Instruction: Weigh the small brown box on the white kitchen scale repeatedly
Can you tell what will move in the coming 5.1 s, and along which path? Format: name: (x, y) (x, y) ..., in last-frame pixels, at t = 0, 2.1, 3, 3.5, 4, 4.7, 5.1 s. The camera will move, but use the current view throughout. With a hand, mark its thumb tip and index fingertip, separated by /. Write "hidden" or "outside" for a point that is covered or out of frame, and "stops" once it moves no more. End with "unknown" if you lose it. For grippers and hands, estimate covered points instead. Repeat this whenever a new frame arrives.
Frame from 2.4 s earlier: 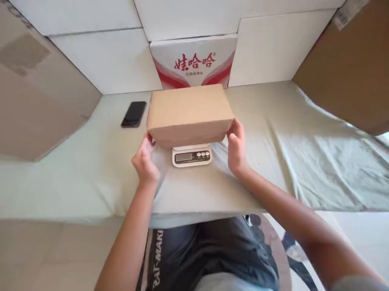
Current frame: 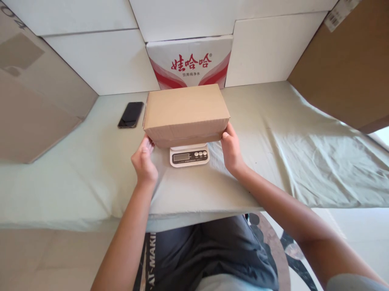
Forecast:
small brown cardboard box: (186, 115) (182, 96) (176, 103) (184, 113) stops
left hand: (144, 145)/(148, 131) (149, 108)/(156, 106) (132, 149)/(136, 138) (147, 148)/(147, 135) (149, 149)/(146, 135) (137, 146)/(141, 127) (136, 147)/(141, 128)
right hand: (221, 130)/(214, 116) (210, 101)/(205, 96) (218, 140)/(211, 116) (221, 136)/(215, 122) (222, 134)/(216, 120) (228, 131)/(222, 117) (228, 130)/(223, 116)

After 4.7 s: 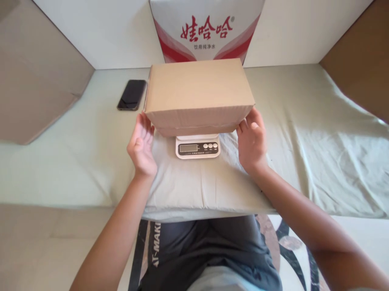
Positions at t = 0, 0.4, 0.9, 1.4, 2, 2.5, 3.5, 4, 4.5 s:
small brown cardboard box: (198, 96) (198, 96) (197, 97) (197, 92) (198, 72) (196, 75) stops
left hand: (139, 134)/(144, 111) (137, 136)/(143, 112) (145, 137)/(149, 115) (151, 134)/(156, 112) (152, 84)/(171, 81) (148, 86)/(163, 79) (153, 85)/(169, 82) unknown
right hand: (252, 123)/(242, 104) (250, 122)/(243, 104) (251, 118)/(241, 101) (233, 122)/(235, 95) (219, 85)/(221, 73) (217, 98)/(232, 78) (226, 101)/(236, 80) (216, 92)/(216, 77) (216, 93)/(217, 80)

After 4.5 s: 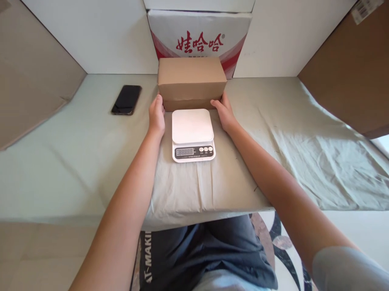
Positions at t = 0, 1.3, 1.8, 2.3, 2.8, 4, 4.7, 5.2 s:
small brown cardboard box: (191, 82) (196, 70) (198, 97) (196, 105) stops
right hand: (210, 99)/(211, 88) (219, 99)/(226, 78) (222, 135)/(233, 106) (220, 136)/(231, 112) (221, 134)/(229, 113) (239, 120)/(233, 115) (240, 119)/(235, 115) (239, 122)/(232, 109)

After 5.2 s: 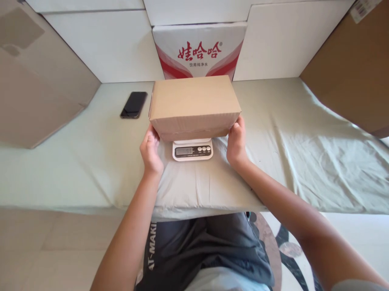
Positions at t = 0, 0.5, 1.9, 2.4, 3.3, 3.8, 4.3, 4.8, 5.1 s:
small brown cardboard box: (194, 107) (195, 107) hidden (192, 88) (186, 78) (195, 107) (192, 109) stops

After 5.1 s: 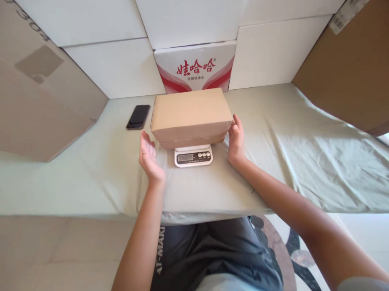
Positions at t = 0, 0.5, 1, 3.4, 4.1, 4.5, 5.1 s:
small brown cardboard box: (191, 118) (191, 118) (192, 118) (188, 98) (191, 112) (190, 118) (190, 118)
left hand: (141, 146)/(143, 131) (139, 147)/(144, 131) (150, 146)/(157, 130) (158, 107)/(167, 108) (146, 144)/(154, 130) (148, 146)/(155, 137) (145, 144)/(151, 133)
right hand: (233, 126)/(233, 114) (231, 128)/(230, 114) (229, 131)/(223, 114) (209, 107)/(207, 97) (221, 136)/(219, 115) (222, 139)/(221, 121) (228, 135)/(228, 118)

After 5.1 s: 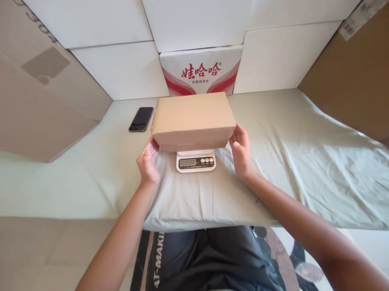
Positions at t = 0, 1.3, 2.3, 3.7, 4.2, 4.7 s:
small brown cardboard box: (193, 122) (195, 121) (194, 104) (197, 122) stops
left hand: (147, 149)/(153, 136) (145, 148)/(163, 138) (154, 115)/(167, 110) (145, 153)/(163, 140) (147, 151)/(163, 139) (151, 150)/(163, 138)
right hand: (233, 141)/(233, 124) (226, 141)/(224, 120) unknown

